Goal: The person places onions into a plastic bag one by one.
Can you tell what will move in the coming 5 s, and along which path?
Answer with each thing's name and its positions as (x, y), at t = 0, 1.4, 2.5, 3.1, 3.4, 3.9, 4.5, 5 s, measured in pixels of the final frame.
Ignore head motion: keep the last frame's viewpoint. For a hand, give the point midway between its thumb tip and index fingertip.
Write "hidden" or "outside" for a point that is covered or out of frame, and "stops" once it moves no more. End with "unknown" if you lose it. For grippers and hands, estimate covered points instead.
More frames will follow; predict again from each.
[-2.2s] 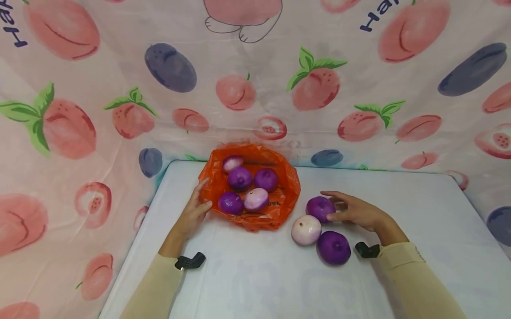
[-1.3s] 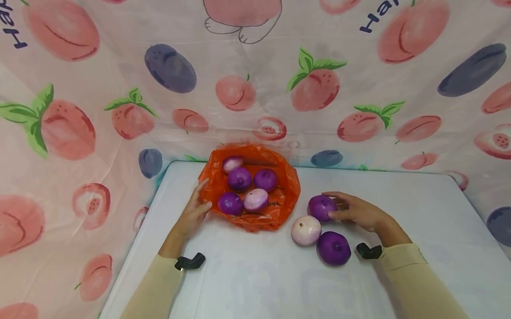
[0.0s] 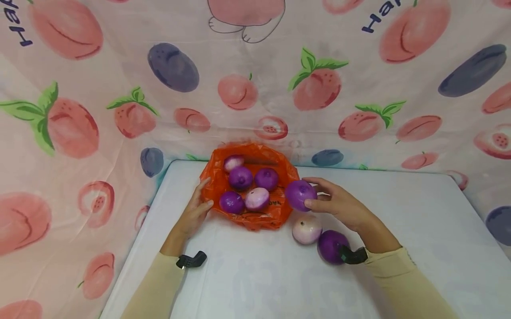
purple onion: (301, 196) (260, 201) stops
right hand: (304, 191) (263, 194) (260, 196) (260, 195) (260, 195) (260, 197) (262, 195) (271, 190)

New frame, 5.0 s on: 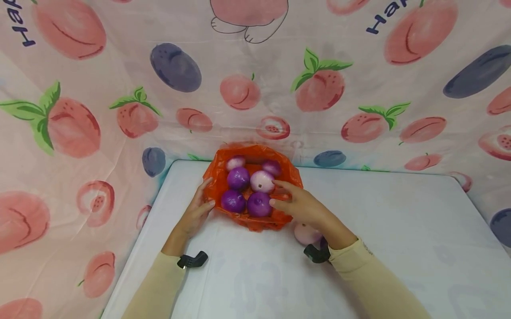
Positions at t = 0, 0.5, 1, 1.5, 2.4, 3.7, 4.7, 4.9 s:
pale white onion: (306, 233) (306, 233) (306, 233) (309, 229) (308, 229) (293, 212) (263, 188) (259, 187)
right hand: (273, 192) (292, 192) (304, 212) (309, 224) (308, 224) (294, 206) (263, 185) (260, 183)

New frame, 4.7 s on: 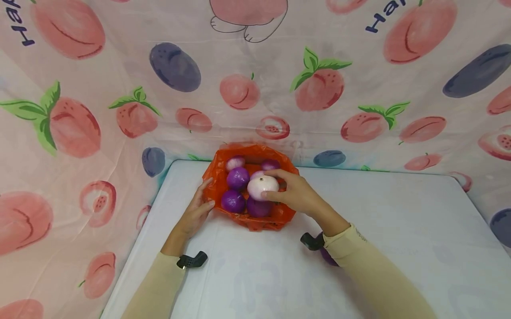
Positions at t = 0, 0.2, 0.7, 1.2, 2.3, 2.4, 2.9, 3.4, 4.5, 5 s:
pale white onion: (263, 187) (259, 186) (257, 184) (265, 183) (275, 185) (276, 186) stops
right hand: (263, 184) (260, 183) (257, 181) (264, 180) (277, 183) (278, 184) (281, 187) (279, 186) (280, 184) (293, 182)

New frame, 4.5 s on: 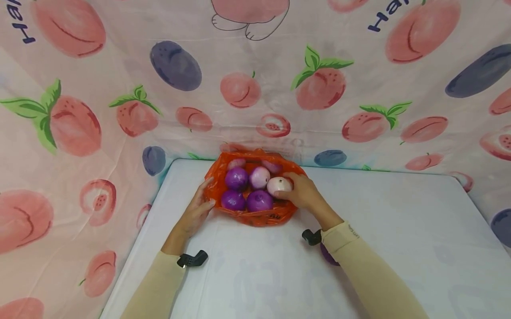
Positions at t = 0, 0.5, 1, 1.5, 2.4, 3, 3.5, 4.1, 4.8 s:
dark purple onion: (328, 254) (328, 254) (328, 254) (328, 254) (335, 247) (319, 228) (305, 207) (297, 201) (282, 191)
right hand: (280, 183) (293, 182) (309, 206) (330, 233) (331, 243) (317, 219) (305, 199) (296, 192) (283, 184)

